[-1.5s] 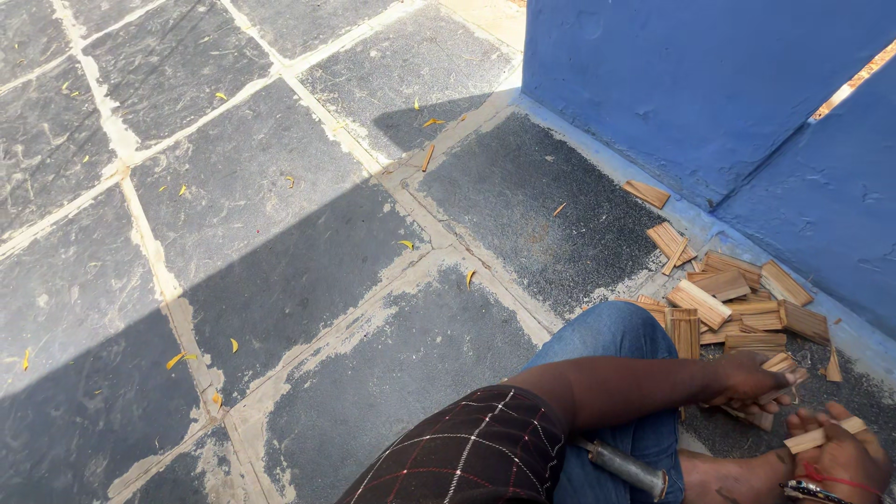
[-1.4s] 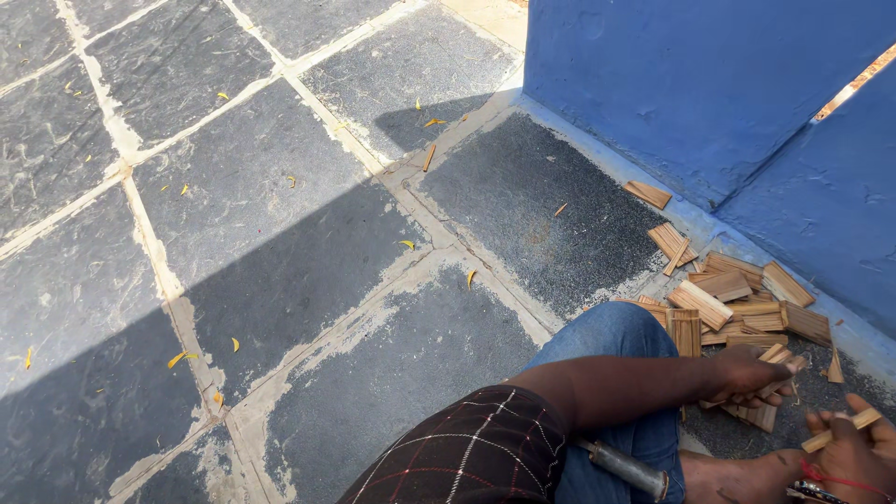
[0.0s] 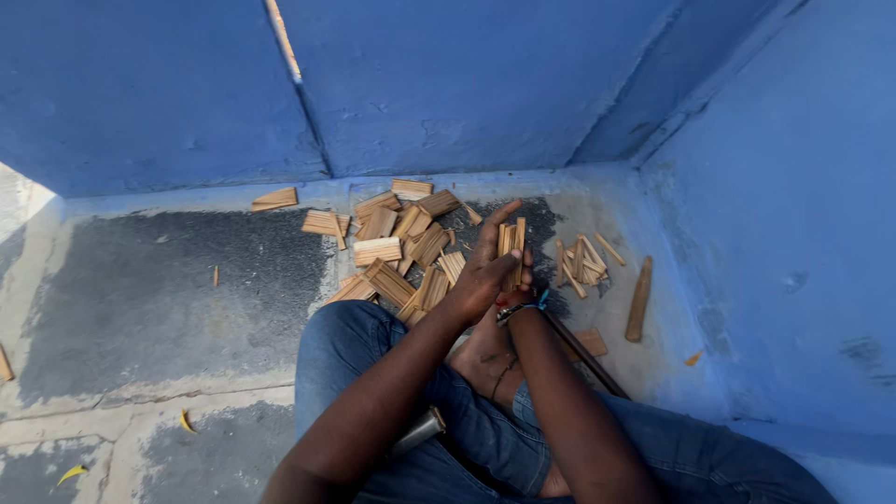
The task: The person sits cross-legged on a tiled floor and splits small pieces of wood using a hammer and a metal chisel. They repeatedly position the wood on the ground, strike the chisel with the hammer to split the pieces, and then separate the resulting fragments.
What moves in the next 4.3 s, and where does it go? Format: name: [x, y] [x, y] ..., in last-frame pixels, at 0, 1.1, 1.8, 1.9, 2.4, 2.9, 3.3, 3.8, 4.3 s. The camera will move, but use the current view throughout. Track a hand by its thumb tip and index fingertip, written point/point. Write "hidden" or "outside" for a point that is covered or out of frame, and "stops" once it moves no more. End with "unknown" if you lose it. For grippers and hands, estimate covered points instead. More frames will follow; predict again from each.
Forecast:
claw hammer: [582, 353] [582, 353] [582, 353] [582, 353] [582, 353] [582, 353] [568, 333] [638, 284] [667, 310]
narrow wood strips: [518, 245] [588, 238] hidden hidden hidden hidden hidden hidden hidden
bunch of split wood slats: [504, 249] [530, 245] [476, 257] [478, 251] [471, 263] [460, 259] [463, 269] [446, 262] [466, 250]
small wood piece: hidden hidden [496, 251] [496, 253] [475, 257] [446, 250] [446, 261] [436, 268] [450, 279]
left hand: [517, 254]/[514, 207] [597, 226]/[593, 206] [492, 267]/[489, 247] [489, 264]/[484, 256] [477, 271]/[472, 256] [469, 269]/[451, 236] [465, 260]/[465, 245] [460, 265]/[459, 259] [461, 262]/[463, 256]
right hand: [495, 245]/[493, 243] [517, 235]/[504, 233] [505, 242]/[506, 238] [503, 243]/[508, 237] [478, 266]/[482, 254] [510, 269]/[516, 270] [586, 363]/[594, 344] [643, 287]/[634, 274] [684, 312]/[683, 298]

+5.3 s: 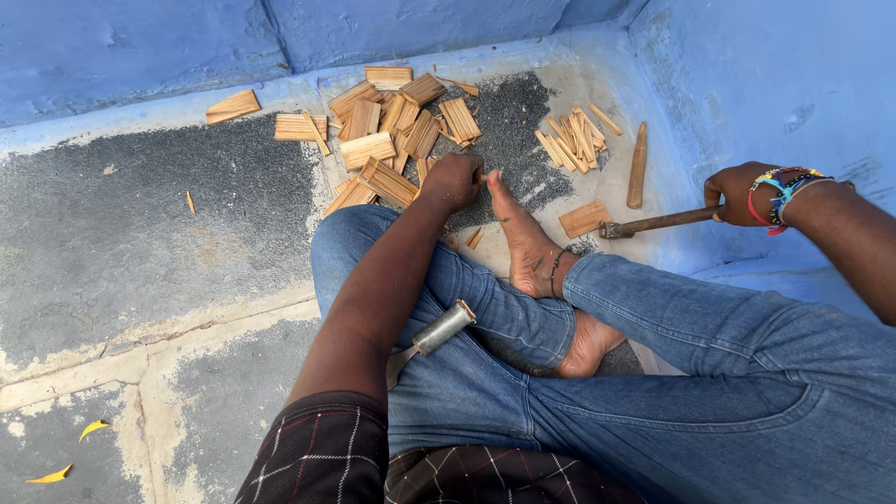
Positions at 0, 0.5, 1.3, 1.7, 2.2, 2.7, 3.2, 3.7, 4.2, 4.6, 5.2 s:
claw hammer: [679, 218] [676, 225] [689, 214] [649, 122] [624, 74] [655, 49] [677, 49] [612, 51] [580, 80] [637, 60] [637, 61]
metal chisel: [423, 344] [423, 344] [439, 345] [437, 205] [487, 116] [481, 109] [483, 109] [478, 112] [475, 117] [429, 122] [491, 129]
left hand: [479, 183]/[474, 180] [467, 179]/[463, 174] [445, 402]/[449, 307] [470, 186]/[459, 158] [519, 107]/[499, 111] [512, 101]/[494, 109] [513, 102]/[496, 109] [510, 108]/[494, 113] [505, 107]/[495, 100] [443, 91]/[437, 96] [520, 129]/[502, 131]
right hand: [716, 218]/[717, 212] [709, 232]/[704, 222] [717, 219]/[706, 208] [677, 165]/[680, 153] [656, 144]/[667, 149] [671, 100]/[678, 106] [660, 122]/[677, 122] [622, 136]/[646, 119] [618, 153]/[640, 129] [632, 131]/[659, 126] [636, 126]/[657, 124]

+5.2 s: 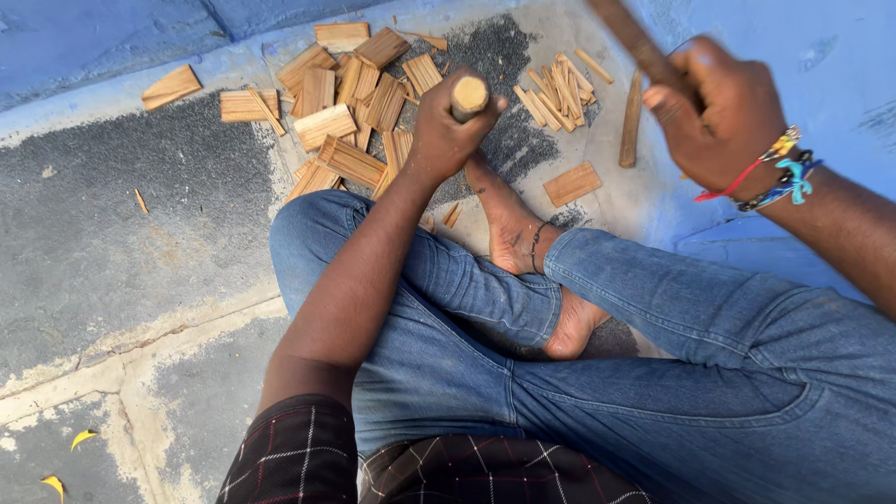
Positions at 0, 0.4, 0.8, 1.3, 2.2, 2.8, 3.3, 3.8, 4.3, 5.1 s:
claw hammer: [641, 49] [562, 95] [547, 98] [576, 65] [547, 107] [593, 58] [560, 88] [552, 111] [550, 108] [544, 116]
metal chisel: [466, 106] [447, 102] [445, 112] [451, 115] [452, 110] [425, 110] [455, 124] stops
left hand: [502, 104]/[481, 108] [485, 94]/[476, 95] [485, 101]/[473, 102] [493, 103]/[470, 112] [493, 107]/[483, 104] [465, 91]/[448, 110] [497, 111]/[473, 118] [501, 118]/[482, 113] stops
right hand: [648, 95]/[676, 89] [629, 140]/[655, 117] [611, 146]/[634, 127] [624, 133]/[649, 107] [601, 153]/[625, 129] [622, 122]/[645, 108] [609, 144]/[633, 119] [607, 158]/[631, 136] stops

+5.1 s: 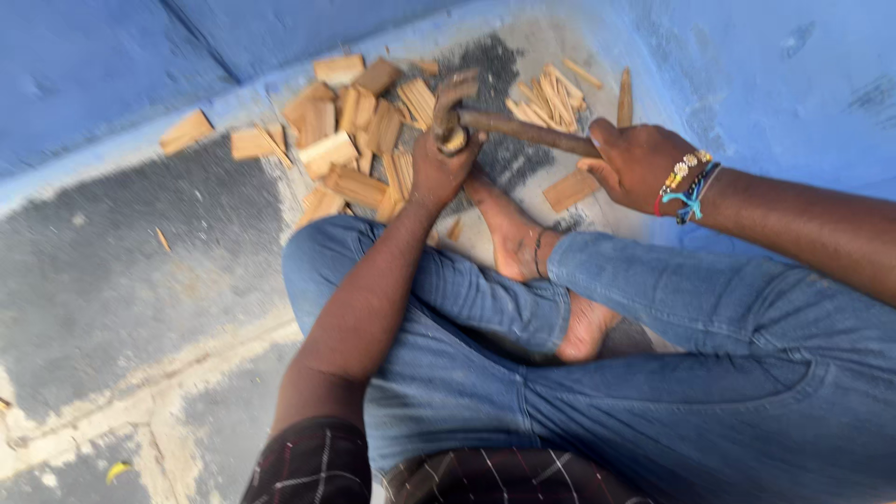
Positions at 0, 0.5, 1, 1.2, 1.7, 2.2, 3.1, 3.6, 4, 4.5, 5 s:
claw hammer: [525, 132] [530, 112] [614, 121] [623, 152] [667, 163] [663, 171] [653, 184] [639, 188] [624, 194] [622, 198] [621, 204]
metal chisel: [451, 143] [444, 141] [410, 373] [438, 407] [460, 395] stops
small wood piece: [460, 183] [460, 183] [460, 183] [460, 183] [463, 160] [461, 153] [574, 89] hidden hidden hidden hidden
left hand: [486, 137]/[467, 130] [481, 132]/[463, 135] [475, 355]/[457, 309] [495, 405]/[482, 356] [470, 174]/[463, 150] [461, 138]/[443, 132] [573, 74]/[543, 84] [378, 158]/[361, 134] [405, 269]/[369, 218] [428, 202]/[396, 189] [432, 192]/[397, 162]
right hand: [586, 169]/[606, 144] [591, 156]/[613, 136] [645, 149]/[665, 146] [652, 166]/[669, 159] [684, 170]/[679, 155] [684, 181]/[664, 162] [696, 200]/[668, 172] [675, 198]/[657, 183] [660, 213]/[644, 192] [654, 215]/[636, 193] [657, 222]/[637, 197]

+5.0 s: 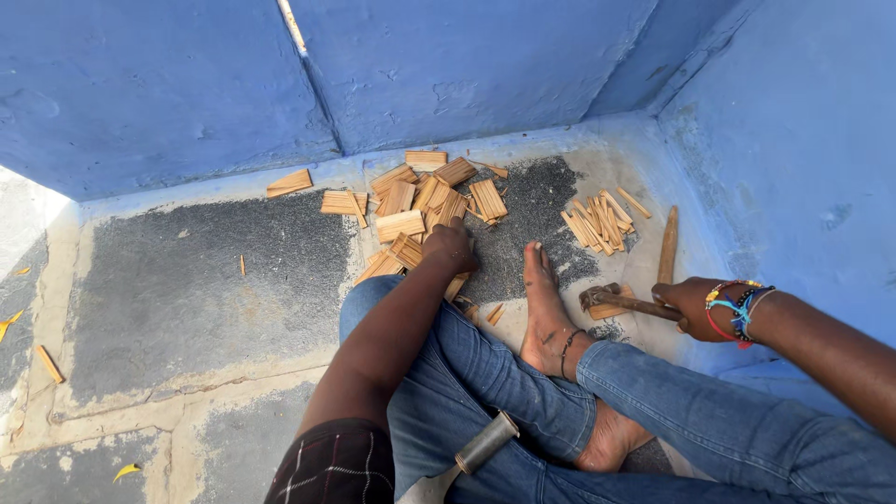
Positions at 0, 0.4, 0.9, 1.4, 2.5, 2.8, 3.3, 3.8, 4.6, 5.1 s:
claw hammer: [647, 307] [647, 304] [656, 320] [646, 339] [646, 339] [646, 339] [656, 343] [657, 343] [662, 312] [667, 313]
pale flat wood block: hidden [497, 220] [532, 224] [577, 269] [563, 288] [555, 259] [545, 231] [524, 244] [516, 250] [514, 254]
striped flat wood block: [459, 246] [483, 221] [513, 231] [585, 271] [565, 218] [427, 249] stops
left hand: [477, 261]/[453, 230] [480, 233]/[477, 211] [519, 232]/[513, 221] [567, 247]/[574, 252] [569, 285]/[569, 273] [553, 265]/[558, 259] [542, 233]/[535, 212] [509, 231]/[520, 239] [505, 259]/[506, 246] [504, 269]/[505, 256]
right hand: [678, 331]/[662, 305] [674, 332]/[660, 305] [653, 325]/[640, 308] [616, 310]/[605, 243] [629, 275]/[626, 200] [636, 354]/[610, 291] [646, 369]/[635, 346] [648, 366]/[639, 347] [699, 337]/[672, 299] [707, 338]/[695, 324]

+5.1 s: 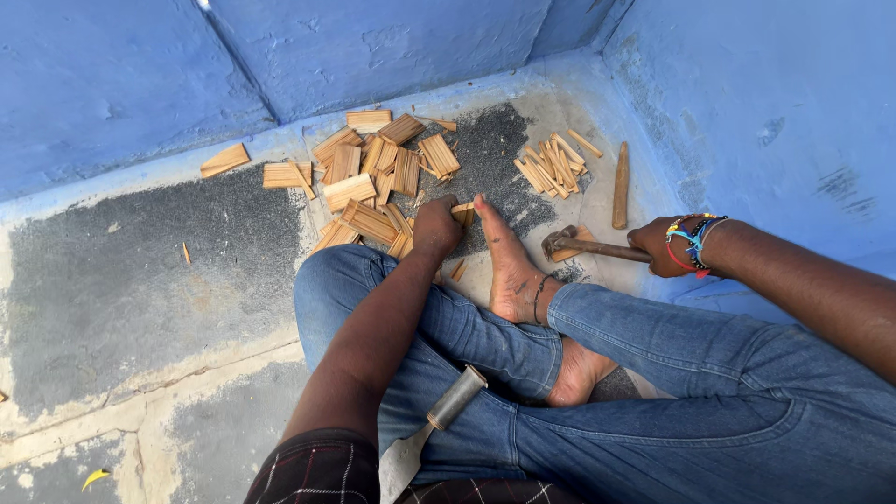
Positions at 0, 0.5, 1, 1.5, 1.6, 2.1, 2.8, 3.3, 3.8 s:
claw hammer: [616, 251] [625, 242] [593, 169] [579, 125] [573, 130] [570, 128] [571, 122] [546, 137] [544, 132]
metal chisel: [431, 424] [431, 424] [426, 227] [472, 151] [468, 150] [468, 146] [456, 146] stops
left hand: [457, 229]/[457, 216] [477, 406]/[438, 378] [458, 215]/[446, 213] [505, 147]/[486, 154] [501, 145]/[483, 150] [486, 156]/[474, 136] [491, 133]/[472, 143] [488, 139]/[479, 134] [489, 142]/[474, 143]
right hand: [656, 269]/[645, 257] [664, 248]/[668, 238] [627, 200]/[650, 199] [615, 184]/[634, 184] [613, 187]/[634, 189] [608, 187]/[635, 187] [606, 185]/[639, 186] [607, 180]/[631, 172] [603, 183]/[626, 172]

